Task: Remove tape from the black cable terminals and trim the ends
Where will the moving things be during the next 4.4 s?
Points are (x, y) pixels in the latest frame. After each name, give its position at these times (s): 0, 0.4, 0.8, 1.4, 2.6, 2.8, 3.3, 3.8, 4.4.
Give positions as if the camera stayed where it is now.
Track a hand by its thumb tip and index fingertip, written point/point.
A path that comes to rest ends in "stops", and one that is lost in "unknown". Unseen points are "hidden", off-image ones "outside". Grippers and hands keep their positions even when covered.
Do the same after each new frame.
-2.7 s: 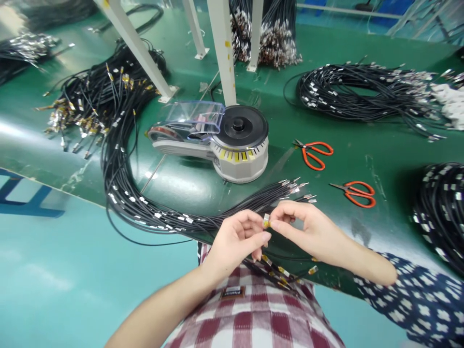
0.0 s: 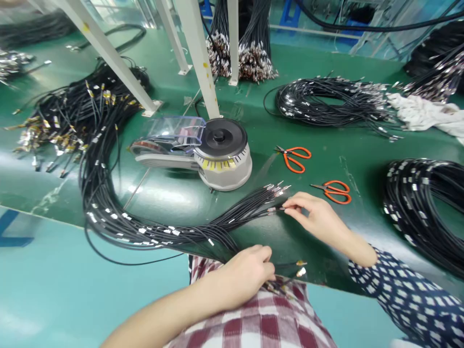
orange-handled scissors: (334, 191) (334, 191) (334, 191) (332, 189) (309, 253) (309, 253) (307, 257) (310, 262) (308, 261)
black cable with metal terminal: (272, 210) (275, 213) (274, 217) (273, 230) (269, 246) (269, 248) (269, 252) stops
left hand: (277, 277)/(268, 283) (257, 231)/(263, 229) (251, 226)/(255, 227) (259, 235)/(265, 227) (270, 245)/(272, 250) (270, 246)/(272, 250) (272, 249)/(272, 254) (271, 249)/(271, 256) (271, 253)/(271, 258)
right hand: (286, 209)/(283, 210) (278, 214)/(273, 211) (278, 219)/(275, 215) (328, 188)/(326, 183) (298, 246)/(321, 254) (301, 247)/(324, 257) (303, 255)/(326, 260) (307, 255)/(327, 262) (305, 260)/(326, 264)

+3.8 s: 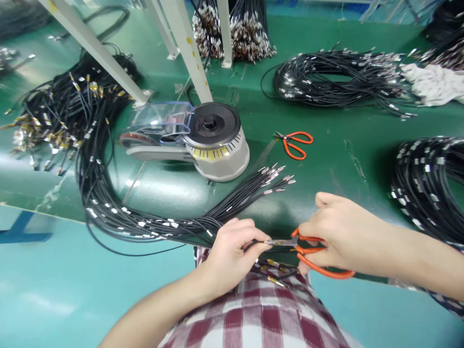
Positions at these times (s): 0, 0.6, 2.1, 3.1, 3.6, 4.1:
orange-handled scissors: (310, 250) (308, 249) (310, 254) (300, 210) (308, 227) (307, 231)
black cable with metal terminal: (268, 242) (267, 243) (267, 246) (269, 224) (271, 228) (269, 232)
left hand: (270, 239)/(270, 246) (269, 243)/(270, 248) (267, 246)/(269, 253) (262, 224)/(273, 222) (266, 229)/(272, 234) (266, 233)/(271, 239)
right hand: (307, 244)/(328, 250) (305, 249)/(328, 252) (294, 267)/(327, 264) (274, 222)/(283, 217) (295, 243)/(312, 227) (296, 239)/(322, 238)

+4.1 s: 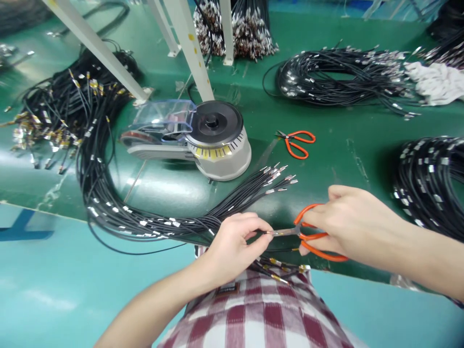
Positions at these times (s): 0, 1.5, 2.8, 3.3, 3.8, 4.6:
orange-handled scissors: (310, 232) (308, 245) (309, 245) (309, 245) (309, 247) (304, 217)
left hand: (268, 233)/(273, 239) (270, 237)/(273, 244) (267, 238)/(271, 246) (269, 239)/(273, 246) (270, 238)/(273, 246) (266, 229)/(271, 230)
right hand: (299, 240)/(325, 239) (296, 260)/(324, 258) (298, 249)/(321, 248) (297, 253)/(326, 249) (296, 259)/(328, 257) (273, 228)/(283, 220)

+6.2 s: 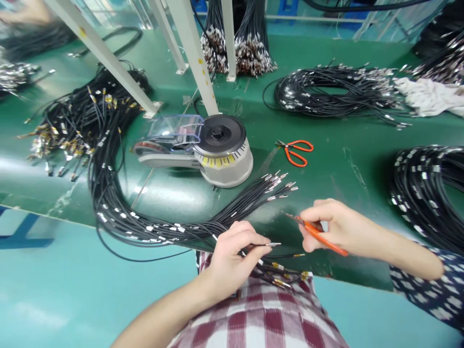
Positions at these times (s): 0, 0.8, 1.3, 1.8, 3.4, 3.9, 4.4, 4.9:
orange-handled scissors: (315, 232) (301, 246) (306, 242) (301, 244) hidden hidden (338, 180) (339, 180)
black cable with metal terminal: (273, 245) (267, 245) (267, 245) (266, 246) (264, 234) (254, 216) (243, 217) (233, 215)
left hand: (269, 245)/(270, 247) (266, 245)/(268, 245) (264, 244)/(266, 246) (266, 245)/(267, 247) (256, 237)/(266, 235) (247, 221)/(251, 222) (247, 225)/(243, 224) (242, 220)/(233, 226)
right hand: (289, 243)/(315, 244) (289, 258)/(317, 245) (286, 245)/(320, 246) (284, 248)/(318, 242) unknown

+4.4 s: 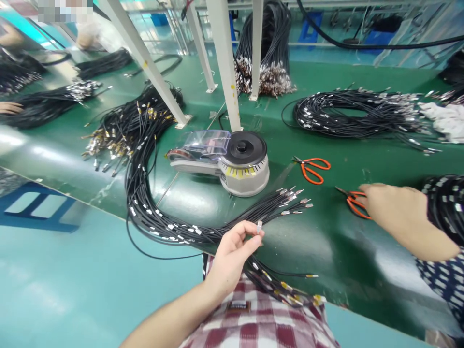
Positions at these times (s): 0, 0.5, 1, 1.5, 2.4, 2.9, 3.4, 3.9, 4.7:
black cable with metal terminal: (260, 227) (250, 224) (252, 224) (258, 225) (263, 230) (263, 231) (263, 228) (263, 229) (260, 226)
small piece of yellow tape: hidden hidden (249, 171) (267, 228) (263, 233) (262, 234) (262, 232) (263, 232) (261, 228)
left hand: (263, 235)/(259, 234) (258, 230)/(248, 235) (261, 231)/(253, 235) (265, 234)/(260, 218) (266, 240)/(266, 222) (267, 242)/(266, 223) (266, 236)/(264, 220) (267, 238)/(266, 221) (262, 235)/(261, 218)
right hand: (348, 195)/(351, 200) (256, 224)/(260, 234) (250, 166)/(253, 174) (264, 229)/(273, 236) (264, 232)/(270, 238) (265, 232)/(272, 239) (265, 231)/(271, 237) (265, 231)/(270, 239) (265, 221)/(264, 228)

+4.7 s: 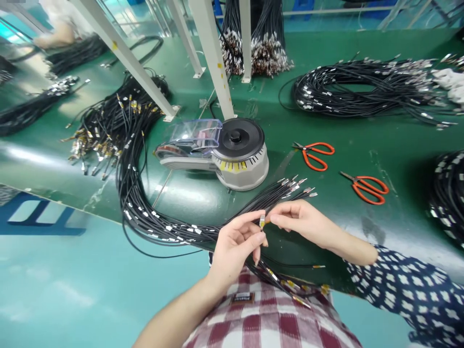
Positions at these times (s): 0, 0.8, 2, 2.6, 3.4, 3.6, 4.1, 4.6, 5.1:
black cable with metal terminal: (262, 222) (259, 221) (261, 224) (259, 224) (257, 227) (255, 225) (252, 220) (251, 219) (246, 224)
small piece of yellow tape: (263, 224) (260, 224) (261, 226) (260, 227) (257, 229) (255, 228) (252, 223) (251, 222) (246, 222)
left hand: (265, 232)/(263, 213) (262, 231)/(256, 213) (266, 235)/(261, 214) (261, 227)/(260, 217) (262, 232)/(256, 239) (260, 231)/(254, 240) (257, 227)/(249, 237) (257, 226)/(250, 234) (256, 235)/(253, 242)
right hand: (267, 218)/(266, 223) (262, 223)/(265, 230) (263, 224)/(268, 231) (262, 226)/(267, 233) (258, 227)/(261, 233) (257, 227)/(261, 231) (251, 224)/(258, 226) (251, 221)/(254, 226) (247, 229)/(248, 229)

